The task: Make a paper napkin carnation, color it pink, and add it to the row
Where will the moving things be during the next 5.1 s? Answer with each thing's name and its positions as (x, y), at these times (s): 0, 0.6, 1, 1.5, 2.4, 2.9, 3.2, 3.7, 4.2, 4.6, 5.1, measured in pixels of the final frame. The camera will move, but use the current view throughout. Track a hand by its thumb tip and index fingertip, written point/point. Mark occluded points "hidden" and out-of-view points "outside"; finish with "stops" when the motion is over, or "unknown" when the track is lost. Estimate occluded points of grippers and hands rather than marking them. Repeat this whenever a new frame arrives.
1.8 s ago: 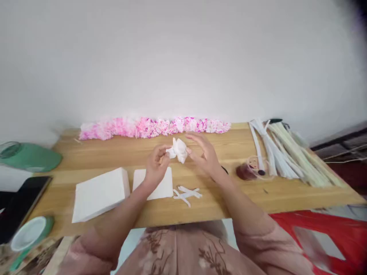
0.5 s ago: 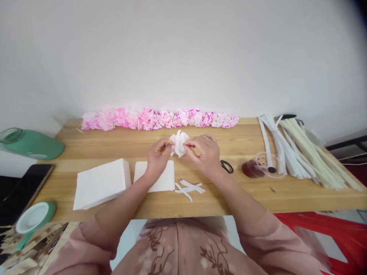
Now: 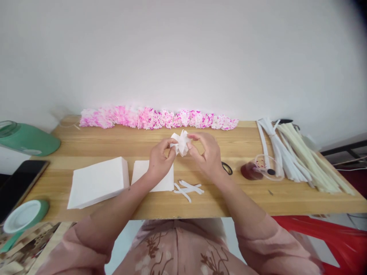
white paper napkin flower: (181, 143) (186, 152) (188, 150) (180, 147) (180, 145) (180, 146) (180, 146) (181, 144) (179, 145) (181, 144) (183, 141)
left hand: (174, 148)/(177, 144) (177, 153)/(183, 141) (181, 153)/(178, 157) (179, 145)/(175, 153) (182, 149)/(180, 151) (181, 149)/(180, 153) stops
right hand: (189, 144)/(187, 137) (187, 146)/(184, 137) (194, 138)/(192, 131) (183, 149)/(179, 150) (184, 148)/(180, 150) (184, 148)/(182, 152) (184, 148)/(182, 152) (186, 144)/(185, 146) (185, 146)/(183, 148) (187, 144)/(185, 143) (187, 142)/(185, 145)

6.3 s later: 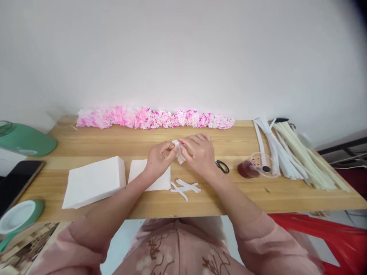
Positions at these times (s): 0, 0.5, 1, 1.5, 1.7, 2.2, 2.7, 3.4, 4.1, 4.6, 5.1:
white paper napkin flower: (179, 150) (177, 150) (182, 149) (178, 149) (178, 145) (179, 143) (178, 142) (178, 141) (175, 142) stops

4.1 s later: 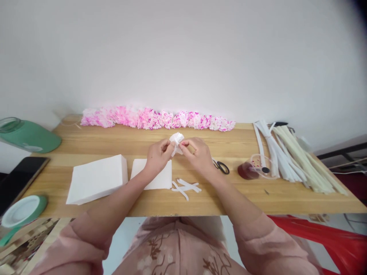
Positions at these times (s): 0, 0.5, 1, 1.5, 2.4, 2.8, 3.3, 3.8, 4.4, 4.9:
left hand: (175, 143)/(171, 153) (178, 147)/(172, 159) (176, 145)/(173, 155) (177, 143)/(178, 153) (178, 145)/(173, 149) (179, 147)/(175, 135) (174, 144)/(173, 144) (175, 146)/(174, 146) (177, 146)/(176, 146) (181, 148)/(179, 148)

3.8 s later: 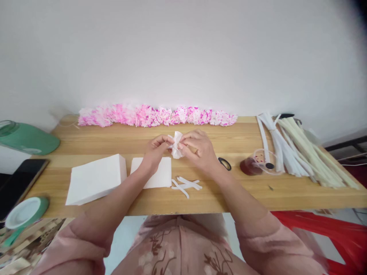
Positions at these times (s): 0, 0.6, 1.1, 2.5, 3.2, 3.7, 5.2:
white paper napkin flower: (177, 144) (177, 140) stops
left hand: (172, 143)/(172, 144) (175, 144)/(174, 144) (179, 145)/(177, 146) (176, 144)/(178, 147) stops

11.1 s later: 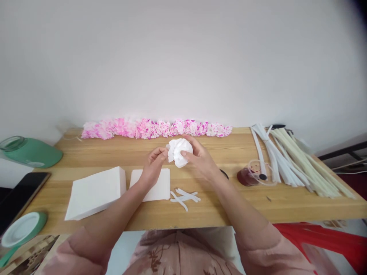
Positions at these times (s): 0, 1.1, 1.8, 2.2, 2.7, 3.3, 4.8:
white paper napkin flower: (179, 152) (179, 164) (185, 152) (180, 156) (179, 164) (173, 155) (173, 152)
left hand: (167, 150)/(167, 157) (176, 158)/(174, 147) (175, 155)/(171, 152) (175, 160)/(174, 163) (180, 164)/(175, 168) (175, 158)/(171, 159) (172, 158)/(171, 159)
right hand: (181, 151)/(182, 136) (180, 156)/(175, 142) (185, 149)/(185, 150) (181, 149)/(181, 152) (193, 142)/(180, 152) (193, 153)/(191, 153) (183, 153)/(176, 138)

